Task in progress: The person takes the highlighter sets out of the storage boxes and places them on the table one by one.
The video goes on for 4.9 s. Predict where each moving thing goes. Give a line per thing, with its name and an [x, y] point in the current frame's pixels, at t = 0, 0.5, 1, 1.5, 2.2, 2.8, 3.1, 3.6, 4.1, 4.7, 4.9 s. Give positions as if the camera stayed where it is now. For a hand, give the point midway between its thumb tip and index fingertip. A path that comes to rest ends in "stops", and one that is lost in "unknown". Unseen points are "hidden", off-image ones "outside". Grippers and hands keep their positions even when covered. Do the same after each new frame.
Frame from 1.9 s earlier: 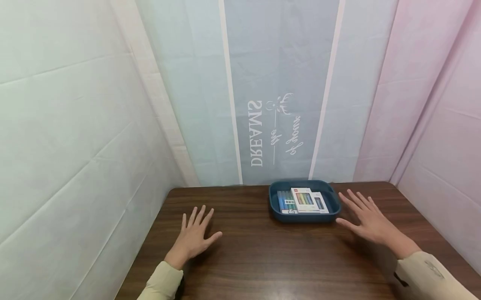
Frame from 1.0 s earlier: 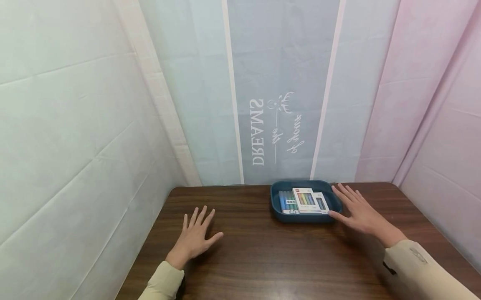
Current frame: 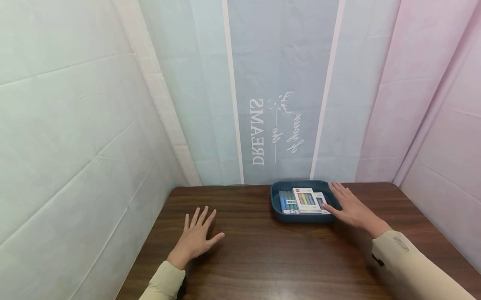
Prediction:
teal plastic storage tray: [306, 202] [306, 202] hidden hidden hidden [297, 207] [295, 208] [291, 208] [288, 209] [283, 210] [282, 211]
white highlighter box: [306, 200] [306, 200] [306, 200] [306, 200] [302, 203] [298, 206] [297, 207] [292, 206] [289, 207] [286, 208] [284, 208]
white highlighter box: [319, 203] [319, 203] [319, 203] [319, 203] [316, 205] [312, 208] [311, 209] [306, 208] [303, 208] [300, 209] [299, 210]

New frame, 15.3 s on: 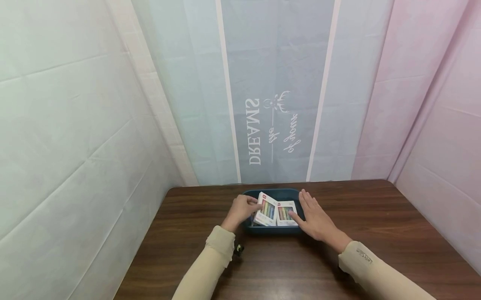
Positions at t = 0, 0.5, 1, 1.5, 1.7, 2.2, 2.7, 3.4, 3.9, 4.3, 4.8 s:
white highlighter box: [267, 209] [268, 207] [267, 204] [265, 201] [266, 201] [265, 206] [268, 211] [274, 225] [279, 237] [282, 244] [287, 253]
left hand: [264, 206] [265, 206] [263, 201] [260, 198] [260, 199] [259, 204] [261, 210] [266, 224] [270, 234] [274, 241] [279, 250]

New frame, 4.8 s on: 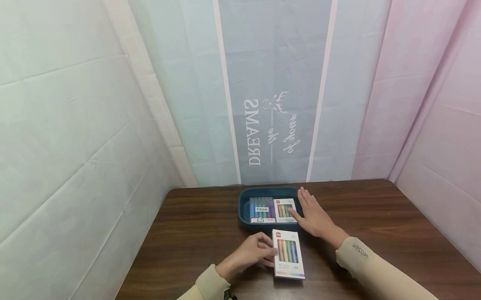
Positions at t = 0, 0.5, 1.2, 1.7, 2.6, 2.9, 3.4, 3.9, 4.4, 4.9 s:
white highlighter box: [288, 253] [292, 258] [295, 262] [296, 263] [296, 265] stops
left hand: [279, 251] [283, 256] [286, 260] [288, 262] [288, 265] [288, 266] [289, 267] [289, 266] [287, 264] [284, 254]

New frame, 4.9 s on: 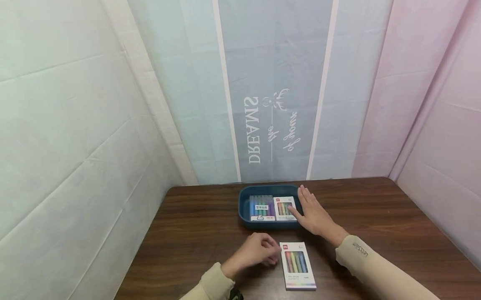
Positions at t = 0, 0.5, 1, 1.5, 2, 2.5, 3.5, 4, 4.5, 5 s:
left hand: [284, 253] [283, 244] [282, 231] [282, 217] [281, 207] [281, 206] stops

